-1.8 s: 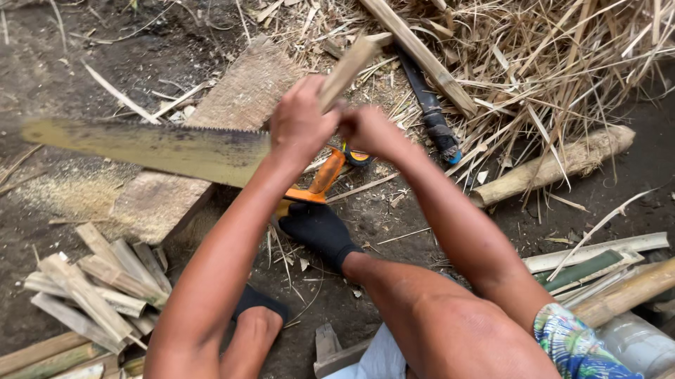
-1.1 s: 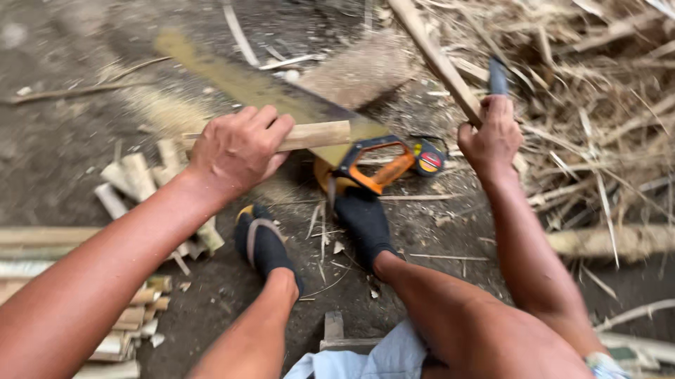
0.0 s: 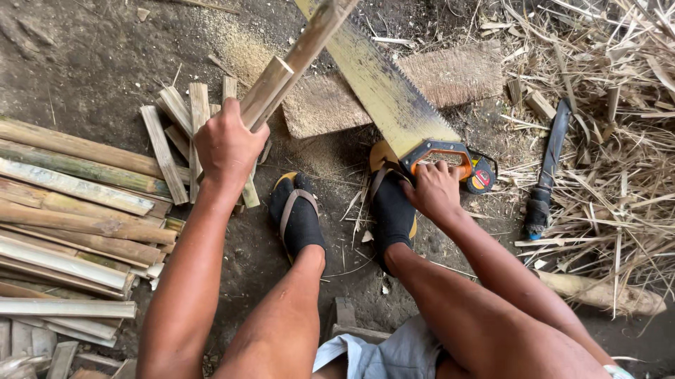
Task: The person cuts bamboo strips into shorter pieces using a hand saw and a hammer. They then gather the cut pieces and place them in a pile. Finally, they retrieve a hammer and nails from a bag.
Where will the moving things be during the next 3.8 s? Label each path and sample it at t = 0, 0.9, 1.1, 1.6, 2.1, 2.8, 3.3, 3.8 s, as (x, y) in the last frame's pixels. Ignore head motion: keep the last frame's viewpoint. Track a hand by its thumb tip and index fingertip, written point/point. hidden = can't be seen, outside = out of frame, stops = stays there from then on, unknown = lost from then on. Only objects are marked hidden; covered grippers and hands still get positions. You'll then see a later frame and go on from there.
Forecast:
hand saw with orange and black handle: (392, 100) (353, 73) (334, 81) (325, 81) (321, 81) (318, 81) (326, 75) (309, 76)
short bamboo piece: (251, 111) (270, 120) (270, 121) (268, 120) (272, 121) (277, 116) (273, 119) (250, 127)
long bamboo strip: (304, 53) (319, 87) (311, 92) (311, 94) (309, 94) (314, 92) (312, 90) (295, 110)
left hand: (260, 122)/(241, 112) (259, 116)/(261, 104) (253, 123)/(254, 112) (275, 128)/(257, 100) (289, 131)/(266, 105) (268, 113)/(267, 108) (266, 100)/(265, 114) (248, 122)/(249, 130)
right hand: (402, 180)/(421, 171) (380, 141)/(384, 130) (370, 161)/(372, 149) (354, 170)/(360, 157) (353, 172)/(358, 161) (354, 172)/(357, 166) (378, 154)/(381, 148) (308, 94)/(328, 104)

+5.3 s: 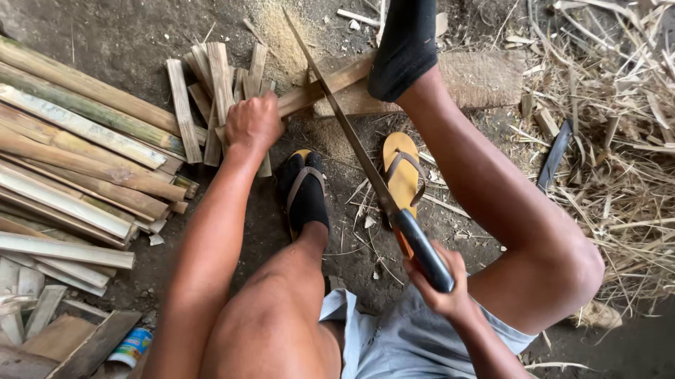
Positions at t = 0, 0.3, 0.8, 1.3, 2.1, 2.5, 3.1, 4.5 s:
hand saw with orange and black handle: (364, 158) (317, 59) (316, 67) (326, 76) (328, 92) (323, 67) (325, 74) (325, 96)
short bamboo piece: (264, 114) (269, 106) (269, 114) (269, 107) (270, 108) (273, 106) (278, 109) (271, 114)
long bamboo strip: (337, 80) (346, 68) (347, 77) (345, 72) (343, 76) (351, 70) (352, 74) (340, 85)
left hand: (257, 112)/(265, 108) (266, 112)/(267, 111) (267, 108)/(268, 107) (264, 107)/(268, 106) (269, 97)/(269, 92) (271, 107)/(272, 111) (272, 106)/(272, 112) (267, 102)/(267, 101)
right hand: (403, 259)/(404, 246) (336, 139)/(342, 127) (336, 142)/(342, 132) (333, 118)/(340, 106) (356, 175)/(365, 155) (338, 126)/(344, 126) (344, 138)/(363, 121) (357, 112)/(362, 108)

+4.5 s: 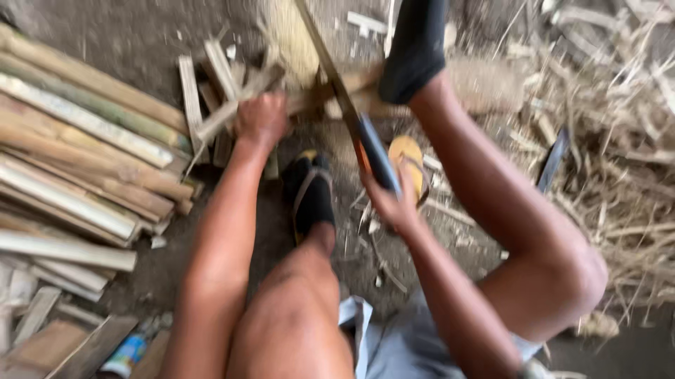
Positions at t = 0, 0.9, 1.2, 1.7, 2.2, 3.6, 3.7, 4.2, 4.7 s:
hand saw with orange and black handle: (340, 89) (359, 120) (345, 91) (334, 40) (334, 53) (340, 81) (348, 96) (319, 37) (380, 54)
short bamboo piece: (280, 107) (289, 105) (284, 100) (287, 96) (285, 99) (284, 99) (283, 97) (275, 118) (238, 73)
long bamboo strip: (350, 82) (358, 78) (359, 76) (369, 67) (362, 69) (365, 67) (364, 61) stops
left hand: (276, 95)/(276, 95) (277, 100)/(279, 98) (278, 93)/(280, 90) (280, 107)/(278, 103) (280, 104)/(281, 96) (278, 109)/(278, 102) (284, 112)/(280, 100) (295, 125)/(286, 122) (255, 82)/(241, 86)
right hand: (371, 106)/(375, 103) (393, 205)/(399, 199) (373, 188)/(378, 176) (347, 131)/(350, 113) (357, 144)/(364, 134) (372, 182)/(376, 177) (379, 203)/(384, 199) (336, 115)/(344, 110) (399, 151)/(407, 157)

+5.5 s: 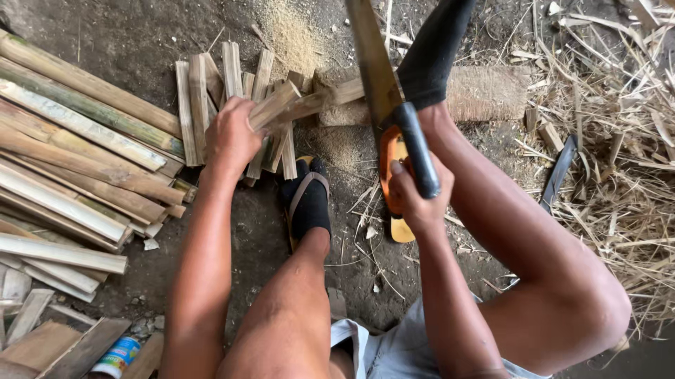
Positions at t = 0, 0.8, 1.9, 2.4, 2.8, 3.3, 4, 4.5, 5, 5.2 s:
hand saw with orange and black handle: (382, 79) (364, 77) (362, 79) (359, 80) (359, 85) stops
short bamboo piece: (256, 118) (310, 105) (322, 102) (317, 100) (322, 97) (324, 96) (322, 95) (321, 95) (319, 96) (316, 96)
long bamboo strip: (337, 95) (345, 87) (353, 82) stops
left hand: (261, 130)/(256, 105) (308, 108)/(311, 92) (313, 96)/(315, 94) (309, 103)/(314, 83) (316, 97)/(318, 85) (317, 89)/(318, 96) (313, 90)/(312, 95) (313, 92)/(311, 98) (311, 88)/(310, 95) (310, 87)/(307, 100)
right hand: (393, 166)/(401, 170) (391, 157)/(396, 163) (390, 167)/(392, 171) (389, 169)/(391, 171) (386, 169)/(386, 171) (385, 167)/(385, 171) (387, 168)/(387, 170) (388, 169)/(387, 170) (387, 169)/(387, 171) (389, 166)/(394, 171)

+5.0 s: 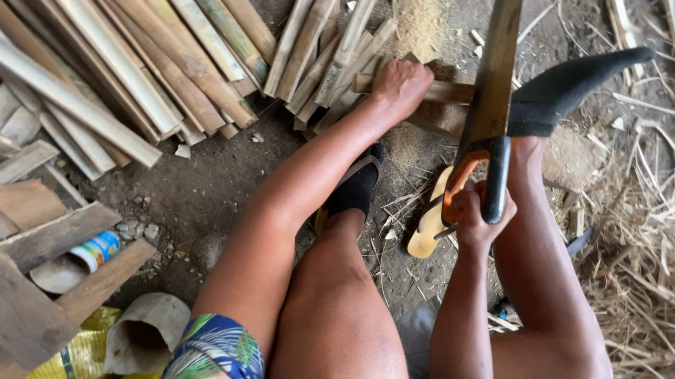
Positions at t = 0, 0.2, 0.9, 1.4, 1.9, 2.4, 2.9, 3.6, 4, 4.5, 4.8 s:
hand saw with orange and black handle: (491, 100) (496, 103) (483, 106) (452, 181) (420, 179) (440, 171) (451, 119) (425, 205) (456, 100) (456, 60) (454, 199)
short bamboo piece: (411, 88) (411, 88) (368, 88) stops
long bamboo strip: (454, 96) (453, 96) (413, 93) (407, 97) (405, 96) stops
left hand: (408, 78)/(403, 83) (410, 76)/(401, 87) (370, 91)/(363, 85) (361, 82)/(360, 86) (364, 83)/(360, 86) (367, 81)/(363, 83) (365, 81)/(360, 82) (357, 80)/(356, 84) (366, 82)/(367, 77) (362, 85)/(360, 86) (363, 81)/(362, 85)
right hand: (469, 189)/(469, 191) (479, 188)/(480, 195) (458, 182)/(460, 188) (439, 202)/(440, 202) (461, 106)/(464, 111) (457, 150)/(450, 150) (452, 160)/(451, 155) (469, 88)/(469, 86) (446, 171)/(450, 169) (443, 124)/(446, 122) (421, 207)/(425, 202)

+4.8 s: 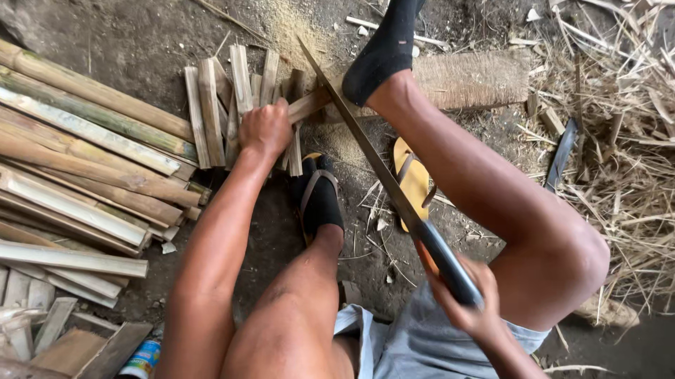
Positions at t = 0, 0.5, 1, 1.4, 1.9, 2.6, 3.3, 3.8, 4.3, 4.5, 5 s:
hand saw with orange and black handle: (385, 177) (375, 169) (348, 127) (303, 58) (327, 78) (306, 55) (341, 110) (327, 75) (308, 57) (373, 157) (317, 80)
left hand: (275, 113)/(279, 116) (275, 116)/(278, 115) (274, 113)/(275, 112) (289, 122)/(274, 123) (285, 114)/(284, 113) (281, 118)/(278, 123) (274, 107)/(275, 111) (281, 105)/(280, 106) (284, 117)/(281, 119) (279, 115)/(282, 120) (275, 117)/(276, 110)
right hand: (361, 199)/(363, 192) (366, 197)/(366, 187) (361, 162)/(360, 150) (350, 107)/(351, 98) (353, 116)/(353, 107) (336, 124)/(338, 115) (374, 68)/(372, 83) (357, 111)/(358, 110) (340, 114)/(337, 107) (365, 78)/(363, 85) (351, 147)/(357, 149)

